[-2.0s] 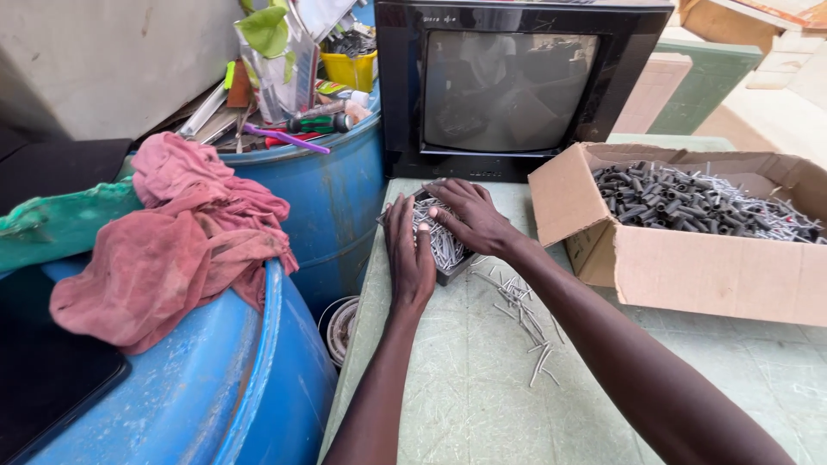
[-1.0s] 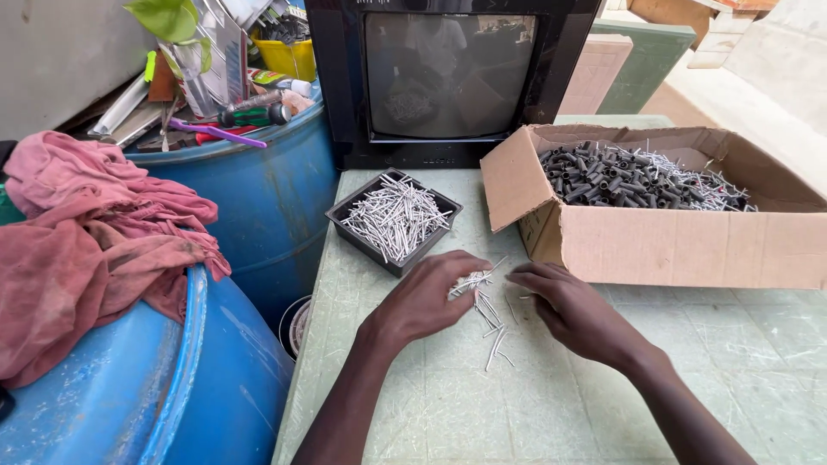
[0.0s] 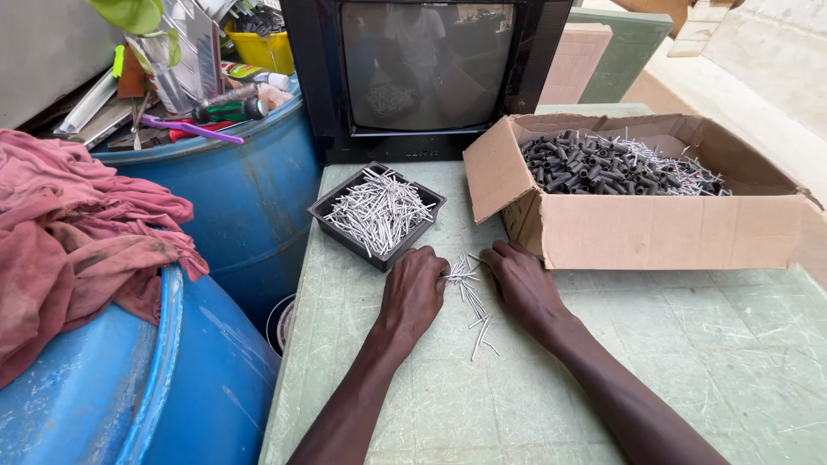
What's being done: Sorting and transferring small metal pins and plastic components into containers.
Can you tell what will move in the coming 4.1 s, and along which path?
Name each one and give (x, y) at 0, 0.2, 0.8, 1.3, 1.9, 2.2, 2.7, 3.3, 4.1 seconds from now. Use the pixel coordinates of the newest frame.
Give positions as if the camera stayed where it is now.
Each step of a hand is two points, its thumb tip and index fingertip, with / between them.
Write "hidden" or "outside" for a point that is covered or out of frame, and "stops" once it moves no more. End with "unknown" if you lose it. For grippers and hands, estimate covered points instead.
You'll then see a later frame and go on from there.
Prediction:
small bunch of metal pins: (460, 271) (460, 270) (457, 261) (453, 248) (398, 168) (376, 182) hidden hidden hidden
bunch of loose metal pins: (478, 316) (478, 316) (478, 316) (478, 316) (478, 316) (478, 316) (478, 316) (468, 295) (462, 294)
left hand: (442, 284)/(445, 281) (444, 282)/(443, 281) (446, 260)/(446, 262) (459, 260)/(453, 254) (344, 219)/(349, 202) (348, 221)/(351, 207) (436, 250)/(448, 247) (442, 279)/(465, 266) (426, 272)/(447, 267)
right hand: (492, 270)/(486, 269) (486, 270)/(479, 271) (478, 268)/(469, 259) (461, 246)/(442, 245) (397, 178)/(405, 182) (381, 188)/(385, 196) (476, 267)/(437, 260) (501, 340)/(487, 356) (471, 309)/(461, 287)

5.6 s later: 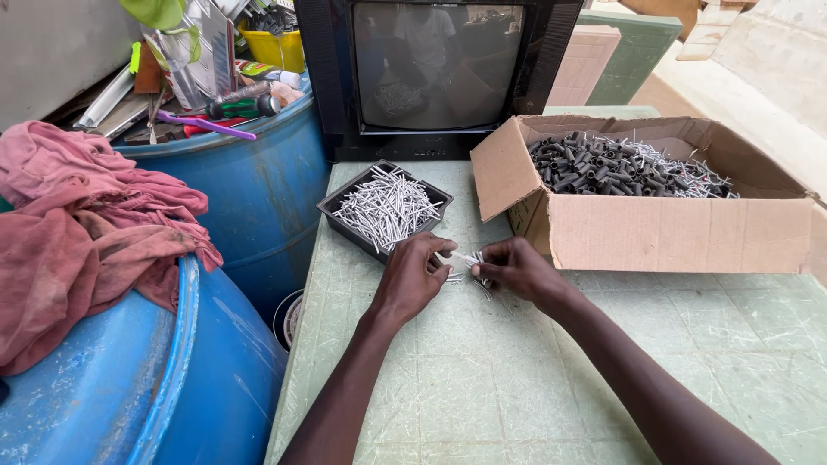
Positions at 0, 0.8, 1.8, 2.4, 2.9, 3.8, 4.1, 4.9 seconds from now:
bunch of loose metal pins: (473, 264) (380, 176) hidden hidden hidden hidden hidden hidden
few thin metal pins: hidden (495, 296) (495, 296) (495, 296) (495, 296) (502, 275) hidden hidden
left hand: (446, 270)/(456, 244) (348, 221)/(346, 186) (419, 226)/(435, 212) (394, 217)/(404, 206) (455, 255)/(463, 246) (468, 275)/(466, 273) (394, 206)/(399, 204) (349, 222)/(322, 194)
right hand: (474, 274)/(480, 280) (381, 179)/(375, 173) (466, 283)/(465, 278) (439, 192)/(450, 196) (492, 267)/(496, 276) (505, 287)/(508, 286) (451, 227)/(457, 234) (444, 213)/(441, 221)

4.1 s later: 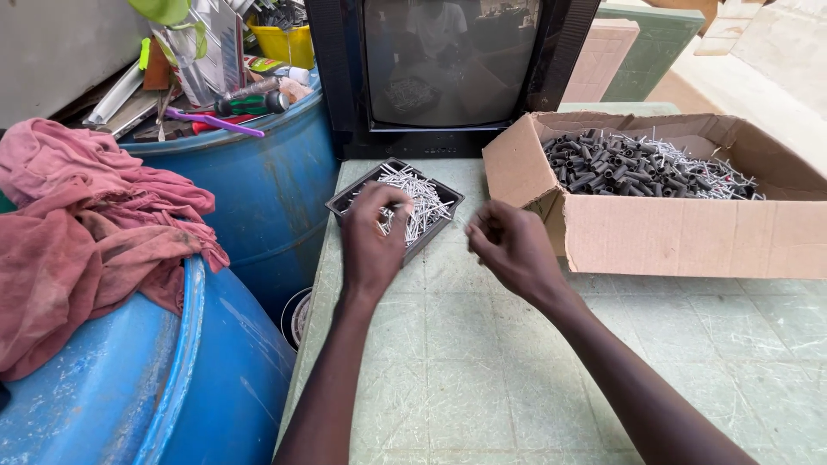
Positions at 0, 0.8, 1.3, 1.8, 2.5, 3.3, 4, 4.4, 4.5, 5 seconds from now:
black plastic tray of metal pins: (398, 207) (398, 207) (399, 213) (404, 228) (385, 231) (588, 117) (661, 107) (646, 121) stops
cardboard box of black tubes and pins: (660, 191) (660, 191) (660, 191) (668, 204) (656, 292) (636, 303) (636, 303) (636, 303) (636, 303) (634, 318)
left hand: (405, 209)/(410, 206) (359, 223)/(332, 194) (351, 216)/(336, 196) (349, 229)/(349, 229) (328, 223)/(325, 226) (512, 106)/(506, 111) (576, 93)/(556, 83) (521, 207)/(512, 187) (520, 218)/(508, 196) (552, 339)/(480, 315)
right hand: (463, 231)/(469, 238) (456, 215)/(453, 223) (585, 197)/(588, 184) (562, 214)/(577, 230) (601, 373)/(641, 398) (650, 103)/(635, 133) (714, 117)/(712, 126) (694, 135)/(670, 160) (706, 123)/(711, 140) (762, 240)/(764, 257)

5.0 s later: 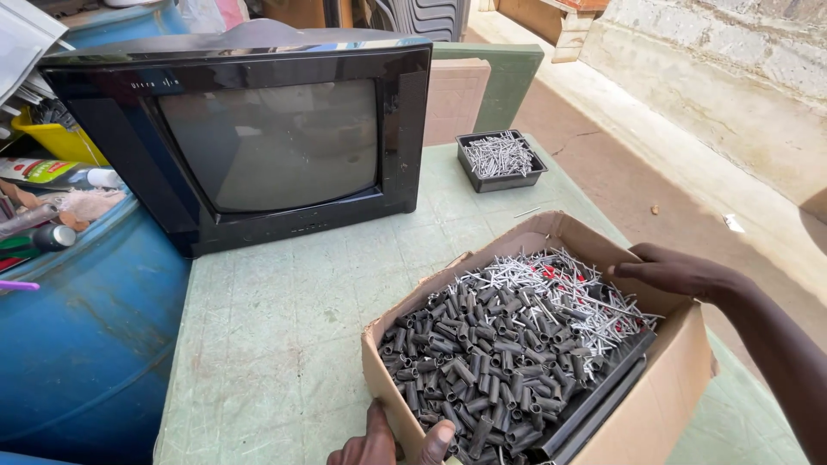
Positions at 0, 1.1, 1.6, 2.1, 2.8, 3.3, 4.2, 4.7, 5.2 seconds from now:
cardboard box of black tubes and pins: (530, 351) (393, 351) (400, 341) (411, 333) (415, 346) (351, 283) (344, 283) (350, 286) (355, 286)
green-handled screwdriver: hidden hidden hidden hidden hidden hidden (411, 220) (417, 224) (454, 200)
left hand: (447, 422)/(376, 402) (236, 358)/(211, 355) (233, 372)/(218, 365) (262, 398)/(245, 369) (236, 358)/(238, 358) (192, 307)/(189, 278) (193, 332)/(197, 288) (193, 329)/(183, 281) (193, 336)/(180, 286)
right hand: (612, 268)/(618, 280) (574, 259)/(565, 252) (537, 164)/(538, 170) (520, 195)/(521, 215) (523, 276)/(519, 307) (482, 237)/(472, 230) (454, 268)/(467, 262) (447, 258)/(464, 266) (505, 174)/(507, 192)

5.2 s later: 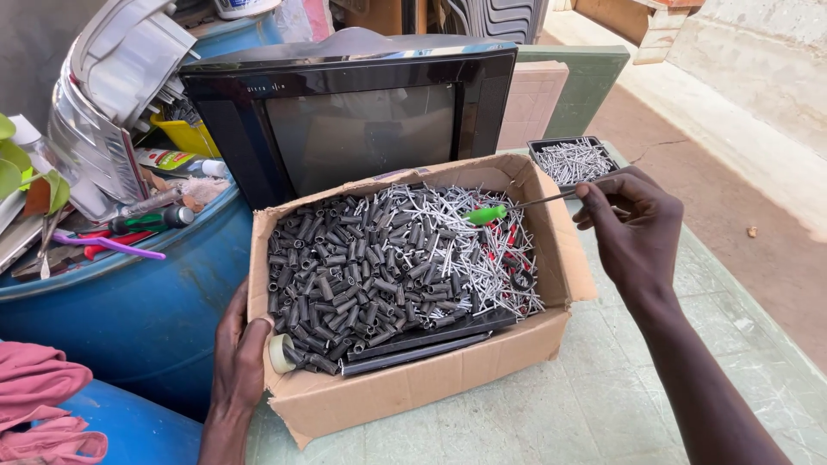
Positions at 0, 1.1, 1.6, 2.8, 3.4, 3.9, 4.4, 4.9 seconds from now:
green-handled screwdriver: (519, 207) (510, 137) (103, 229) (81, 233) stops
small roll of pale tape: (282, 353) (282, 353) (282, 353) (282, 353) (282, 353) (275, 369) (277, 368) (280, 387)
left hand: (266, 317)/(257, 270) (273, 309)/(270, 263) (271, 317)/(262, 264) (263, 309)/(278, 307) (267, 323)/(263, 270) (264, 332)/(254, 269) (263, 327)/(260, 274) (265, 330)/(258, 275)
right hand: (576, 183)/(578, 202) (489, 135)/(479, 145) (79, 235)/(64, 249) (128, 276)/(50, 214) (438, 408)/(446, 414) (292, 384)/(291, 353) (276, 381)/(301, 344) (467, 296)/(467, 297)

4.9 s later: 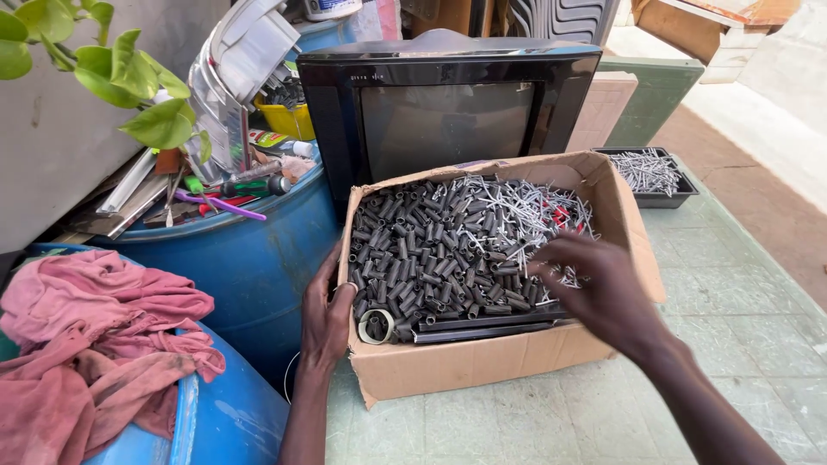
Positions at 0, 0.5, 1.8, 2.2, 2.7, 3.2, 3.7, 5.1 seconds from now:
cardboard box of black tubes and pins: (488, 269) (486, 266) (482, 266) (481, 259) (480, 262) (477, 253) (476, 241) (478, 236)
left hand: (351, 282)/(344, 236) (352, 284)/(343, 239) (363, 265)/(348, 238) (353, 258)/(347, 224) (353, 259)/(336, 222) (356, 246)/(342, 211) (360, 235)/(343, 202) (255, 254)/(294, 225)
right hand: (538, 269)/(537, 271) (605, 293)/(596, 284) (608, 264)/(593, 267) (614, 256)/(601, 262) (608, 251)/(603, 260) (595, 244)/(587, 248) (591, 237)/(585, 222) outside

